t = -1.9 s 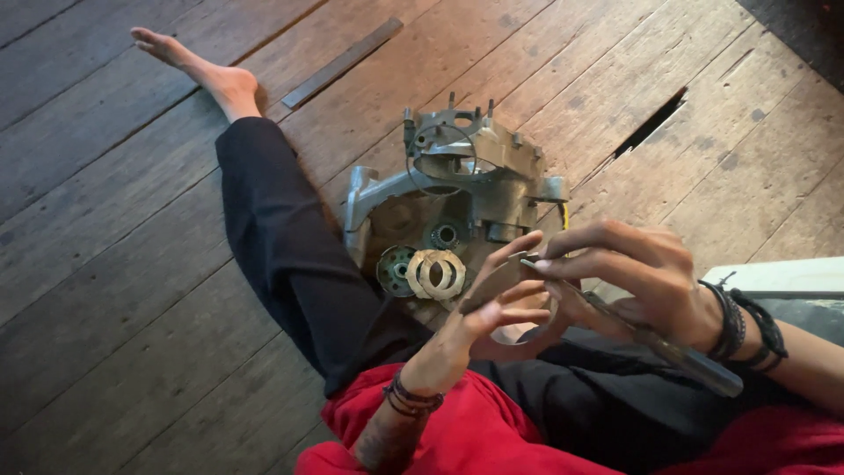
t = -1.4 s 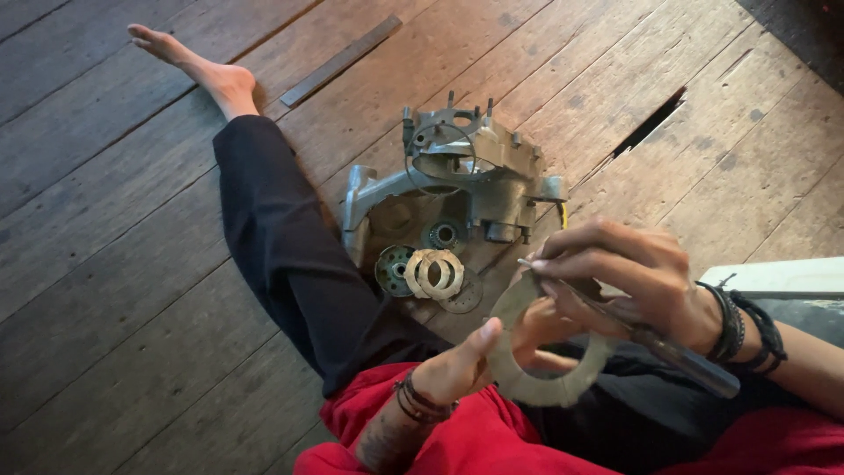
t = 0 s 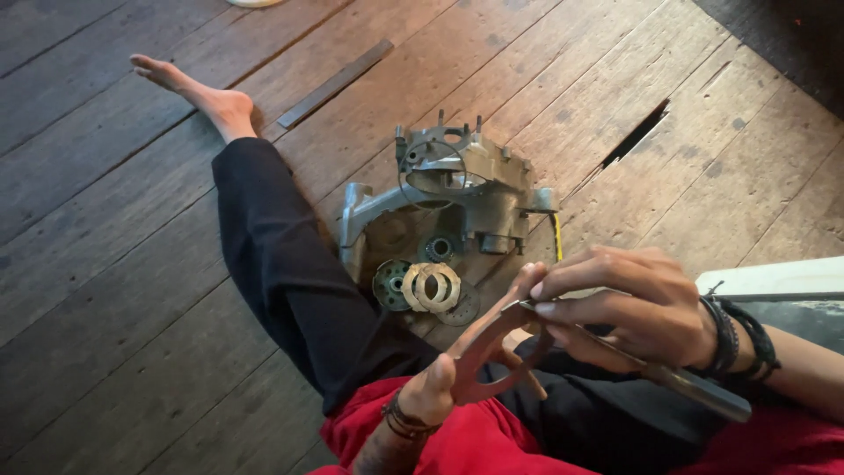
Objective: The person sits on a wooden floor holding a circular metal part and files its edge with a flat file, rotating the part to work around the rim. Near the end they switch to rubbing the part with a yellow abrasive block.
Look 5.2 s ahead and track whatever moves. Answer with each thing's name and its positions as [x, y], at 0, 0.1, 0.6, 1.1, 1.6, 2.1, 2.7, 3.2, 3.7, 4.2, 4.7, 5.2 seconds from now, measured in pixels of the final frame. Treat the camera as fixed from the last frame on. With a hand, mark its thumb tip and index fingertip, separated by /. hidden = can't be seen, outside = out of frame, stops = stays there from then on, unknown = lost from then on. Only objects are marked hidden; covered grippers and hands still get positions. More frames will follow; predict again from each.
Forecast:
left hand: [442, 354]/[535, 274] [429, 350]/[532, 272] [450, 367]/[518, 281] [462, 359]/[538, 279] [465, 371]/[532, 263] [459, 364]/[532, 264] [454, 361]/[530, 281] [458, 357]/[536, 272] [455, 351]/[538, 273] [459, 351]/[537, 272] [454, 349]/[533, 269] [454, 342]/[531, 265]

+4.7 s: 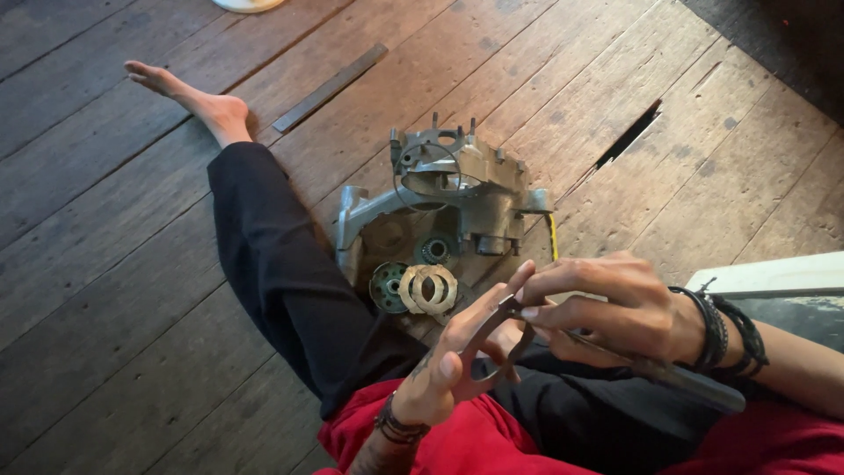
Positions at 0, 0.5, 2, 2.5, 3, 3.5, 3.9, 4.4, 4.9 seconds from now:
left hand: [449, 348]/[527, 268] [449, 340]/[526, 264] [453, 344]/[519, 271] [456, 347]/[525, 266] [452, 344]/[527, 265] [457, 348]/[528, 278] [458, 346]/[530, 270] [459, 348]/[528, 271] [466, 345]/[528, 272]

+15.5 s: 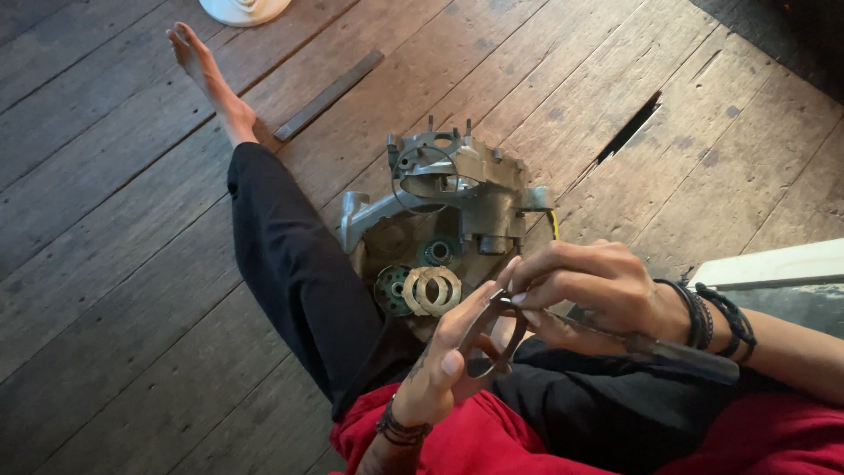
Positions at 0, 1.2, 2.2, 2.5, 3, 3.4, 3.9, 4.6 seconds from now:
left hand: [458, 350]/[516, 262] [458, 354]/[513, 268] [460, 348]/[520, 270] [459, 349]/[524, 276] stops

